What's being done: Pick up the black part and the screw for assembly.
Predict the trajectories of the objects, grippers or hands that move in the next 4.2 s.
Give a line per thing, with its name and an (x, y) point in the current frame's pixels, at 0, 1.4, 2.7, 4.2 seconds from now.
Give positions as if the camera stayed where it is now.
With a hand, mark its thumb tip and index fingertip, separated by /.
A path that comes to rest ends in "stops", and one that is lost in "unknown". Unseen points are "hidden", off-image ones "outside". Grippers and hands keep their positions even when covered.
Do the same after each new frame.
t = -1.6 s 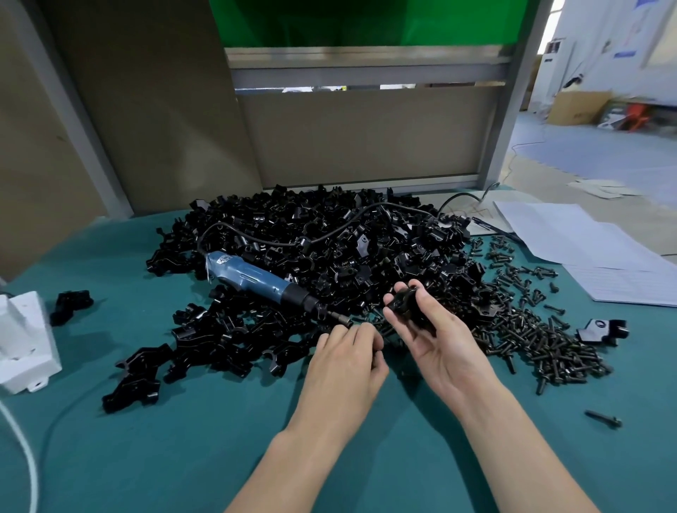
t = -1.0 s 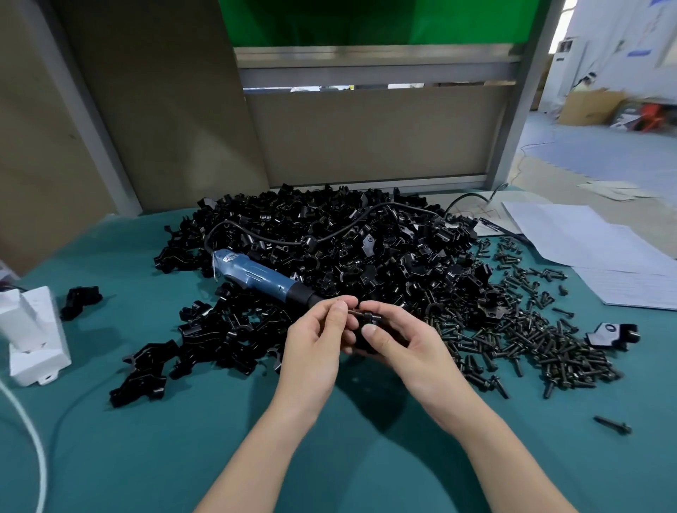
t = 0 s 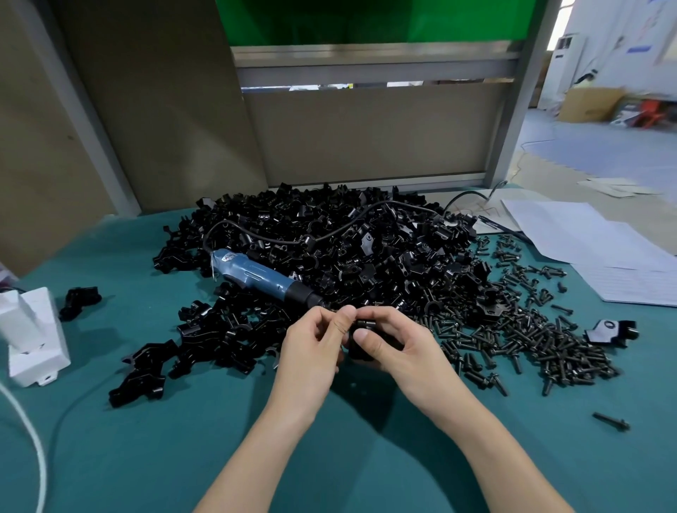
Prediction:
black metal clamp assembly: (370, 338) (372, 341) (371, 340) (442, 306)
left hand: (352, 305)/(352, 330) (349, 321)/(352, 326) (347, 324)/(349, 318) (391, 349)/(391, 341)
right hand: (357, 332)/(351, 316) (357, 336)/(349, 318) (356, 336)/(349, 316) (449, 280)/(430, 275)

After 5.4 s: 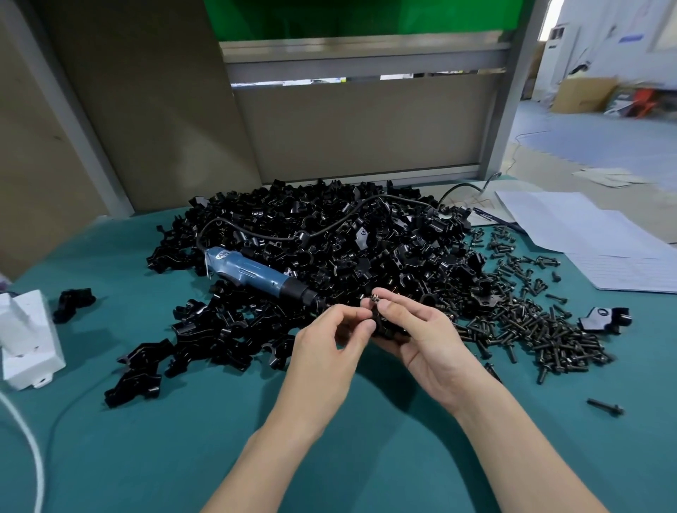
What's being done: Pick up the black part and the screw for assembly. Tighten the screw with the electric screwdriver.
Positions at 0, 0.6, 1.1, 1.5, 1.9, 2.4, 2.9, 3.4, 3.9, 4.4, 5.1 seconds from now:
black metal clamp assembly: (389, 322) (383, 326) (384, 323) (382, 323) (379, 327) (379, 332) (375, 329) (358, 343) (363, 336) (394, 317) (388, 315)
blue electric screwdriver: (262, 277) (262, 277) (262, 277) (262, 277) (262, 277) (262, 277) (262, 277) (262, 277) (265, 273) (266, 190) (263, 230)
dark metal screw: (377, 300) (373, 304) (380, 306) (379, 306) (376, 312) (375, 316) (366, 319) (356, 323) hidden hidden hidden
left hand: (371, 323)/(375, 317) (366, 318)/(367, 323) (376, 337)/(367, 329) (372, 338)/(369, 331) (365, 336)/(368, 336) (366, 344)/(366, 346) (355, 325)/(358, 321) (240, 271)/(240, 294) (285, 265)/(272, 279) (290, 165)/(286, 179) (282, 204)/(277, 215)
right hand: (384, 303)/(370, 290) (374, 308)/(365, 293) (370, 313)/(364, 294) (369, 312)/(363, 294) (369, 317)/(359, 298) (362, 321)/(356, 306) (369, 312)/(357, 298) (345, 328)/(338, 314) (353, 323)/(344, 312) (390, 299)/(378, 289) (384, 297)/(375, 288)

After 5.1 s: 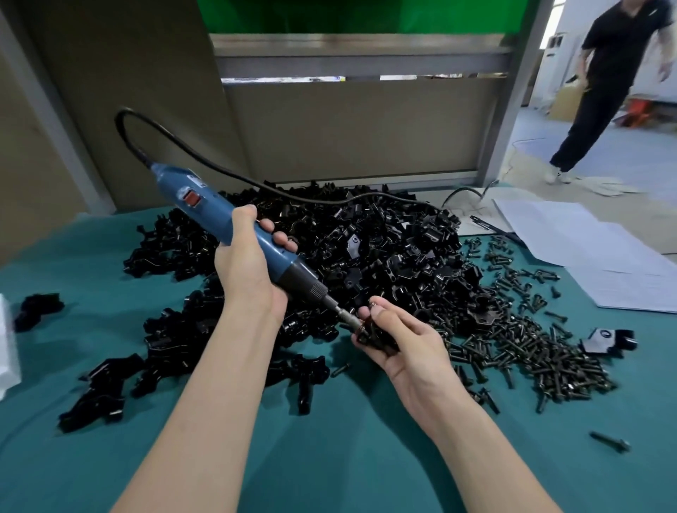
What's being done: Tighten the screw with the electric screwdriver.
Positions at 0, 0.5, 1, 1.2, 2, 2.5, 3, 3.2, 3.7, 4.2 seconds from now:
black metal clamp assembly: (378, 333) (379, 333) (381, 334) (381, 334) (381, 334) (381, 332) (382, 329) (385, 323) (373, 324) (376, 319)
blue electric screwdriver: (243, 238) (253, 245) (253, 248) (253, 249) (257, 251) (258, 253) (254, 256) (252, 269) (246, 271) (238, 263)
left hand: (266, 210)/(260, 222) (272, 218)/(265, 230) (278, 220)/(273, 234) (279, 224)/(271, 235) (284, 229)/(276, 239) (284, 235)/(277, 245) (276, 240)/(261, 245) (273, 251)/(259, 257) (260, 249)/(253, 256) (257, 242)/(253, 250)
right hand: (374, 314)/(365, 302) (370, 310)/(369, 298) (382, 306)/(375, 295) (382, 307)/(375, 296) (382, 310)/(373, 299) (380, 310)/(375, 295) (374, 313)/(372, 294) (365, 307)/(370, 289) (354, 308)/(358, 290) (359, 304)/(360, 293)

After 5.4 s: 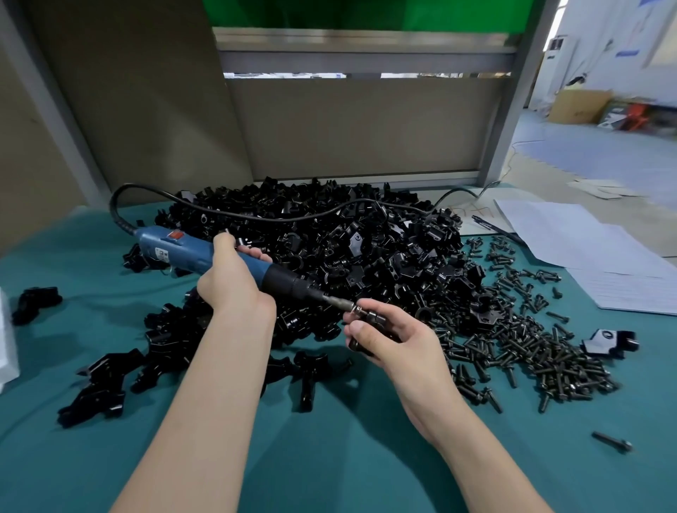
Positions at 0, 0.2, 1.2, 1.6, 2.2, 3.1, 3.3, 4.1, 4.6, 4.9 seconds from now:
black metal clamp assembly: (373, 329) (370, 329) (375, 329) (374, 334) (379, 333) (374, 337) (374, 338) (369, 343) (370, 341) (375, 338)
blue electric screwdriver: (228, 264) (228, 265) (232, 267) (235, 268) (241, 267) (244, 270) (245, 268) (246, 276) (246, 273) (225, 278)
left hand: (241, 239)/(239, 248) (243, 241)/(238, 248) (247, 242)/(243, 250) (250, 243)/(246, 251) (256, 247)/(252, 254) (257, 248)/(255, 258) (261, 245)/(255, 254) (260, 256)/(254, 262) (262, 252)/(253, 259) (226, 246)/(226, 255)
right hand: (347, 326)/(355, 300) (345, 330)/(350, 304) (343, 329)/(358, 309) (342, 331)/(358, 319) (348, 328)/(358, 312) (343, 342)/(351, 335) (342, 342)/(350, 336) (339, 351)/(347, 334) (338, 351)/(345, 333) (341, 346)/(347, 326)

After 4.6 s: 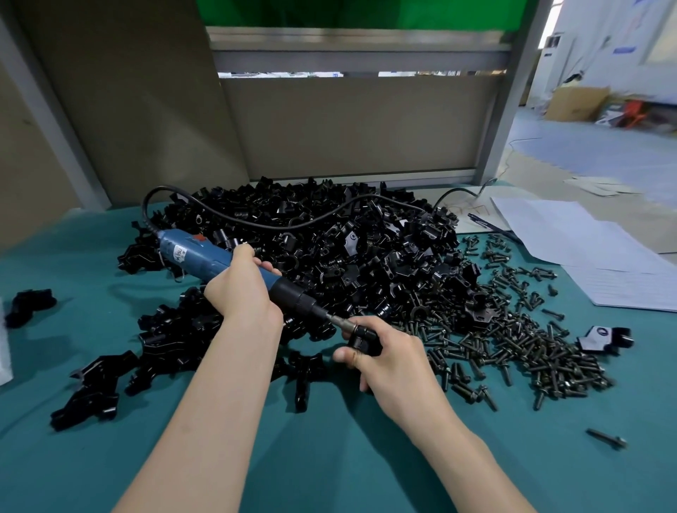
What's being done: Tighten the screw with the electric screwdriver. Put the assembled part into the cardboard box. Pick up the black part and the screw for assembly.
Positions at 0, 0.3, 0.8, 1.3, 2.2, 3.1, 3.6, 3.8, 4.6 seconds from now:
black metal clamp assembly: (365, 341) (369, 338) (390, 321) outside hidden hidden hidden hidden hidden
blue electric screwdriver: (240, 274) (219, 279) (232, 283) stops
black clamp half: hidden hidden hidden hidden hidden (363, 307) (375, 275) (380, 266) (420, 288)
left hand: (256, 252)/(246, 259) (220, 247)/(220, 256) (358, 265)/(368, 257) outside (313, 410)/(259, 358) (276, 328)/(282, 319) (260, 310)/(249, 282) (253, 318)/(240, 287) (292, 329)/(292, 304)
right hand: (333, 351)/(339, 333) (335, 345)/(342, 325) (392, 306)/(377, 298) outside/(669, 458) (380, 390)/(387, 343) (354, 305)/(361, 299) (368, 286)/(387, 253) (374, 277)/(370, 269) (433, 267)/(407, 272)

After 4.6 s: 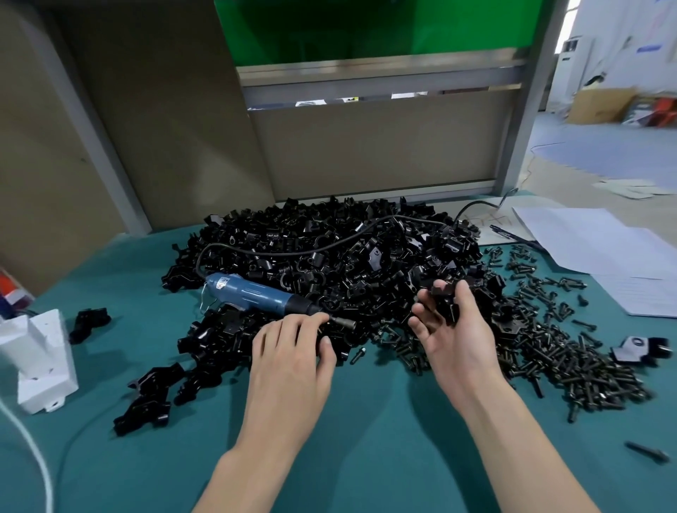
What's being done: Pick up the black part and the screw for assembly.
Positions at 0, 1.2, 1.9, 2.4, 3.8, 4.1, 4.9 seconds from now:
black clamp half: (445, 301) (399, 323) (370, 333) (366, 337) (382, 335) (487, 323) (413, 342)
matching black clamp half: hidden (344, 314) (354, 335) (354, 339) (371, 334) (474, 320) (401, 343)
left hand: (324, 342)/(322, 318) (325, 312)/(339, 306) (346, 336)/(348, 318) (347, 341)/(359, 321) (364, 344)/(350, 308) (409, 379)/(407, 346) (368, 345)/(373, 317)
right hand: (456, 281)/(431, 285) (403, 308)/(375, 310) (372, 324)/(361, 310) (364, 330)/(353, 312) (389, 322)/(365, 320) (500, 305)/(467, 303) (415, 325)/(390, 330)

